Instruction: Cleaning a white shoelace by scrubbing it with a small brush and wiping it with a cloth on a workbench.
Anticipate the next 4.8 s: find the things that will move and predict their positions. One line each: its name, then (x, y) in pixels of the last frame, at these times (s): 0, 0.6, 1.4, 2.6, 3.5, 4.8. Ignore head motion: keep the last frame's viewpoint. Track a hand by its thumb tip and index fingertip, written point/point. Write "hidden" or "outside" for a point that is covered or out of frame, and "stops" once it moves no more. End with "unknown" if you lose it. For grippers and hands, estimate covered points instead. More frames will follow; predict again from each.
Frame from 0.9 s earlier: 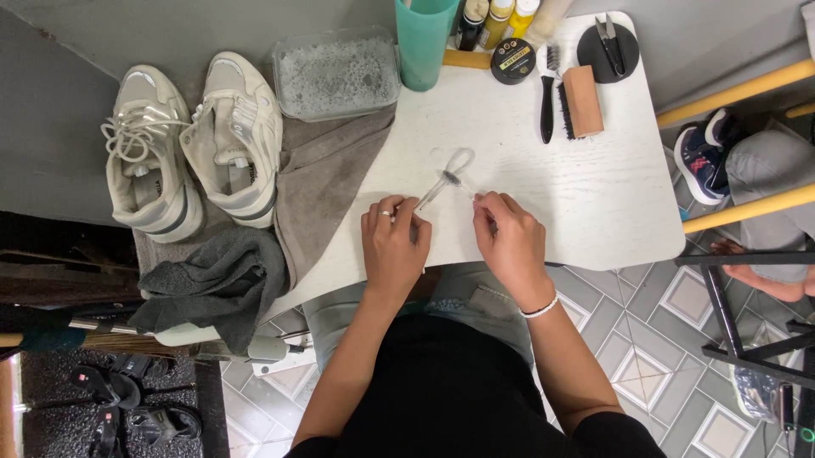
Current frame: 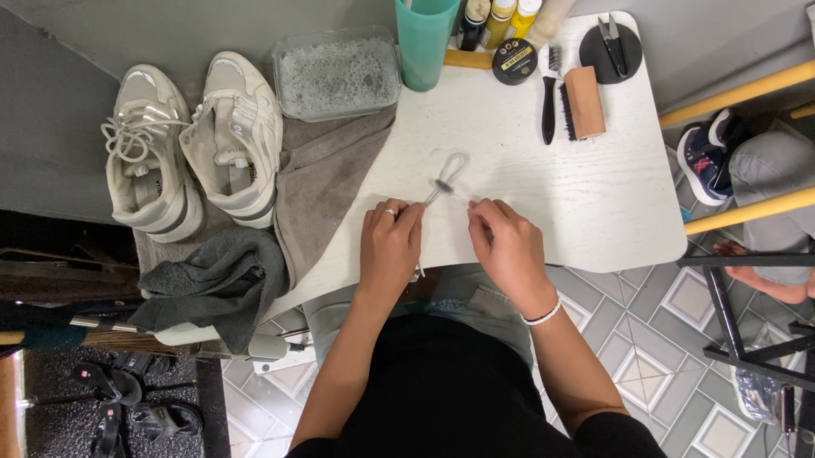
small clear-handled toothbrush: (466, 200) (453, 208) (453, 212) (453, 211) (454, 206) (453, 215)
right hand: (475, 214)/(471, 220) (462, 221)/(457, 228) (461, 223)/(460, 232) (461, 222)/(459, 227) (465, 215)/(462, 222) (461, 226)/(461, 234)

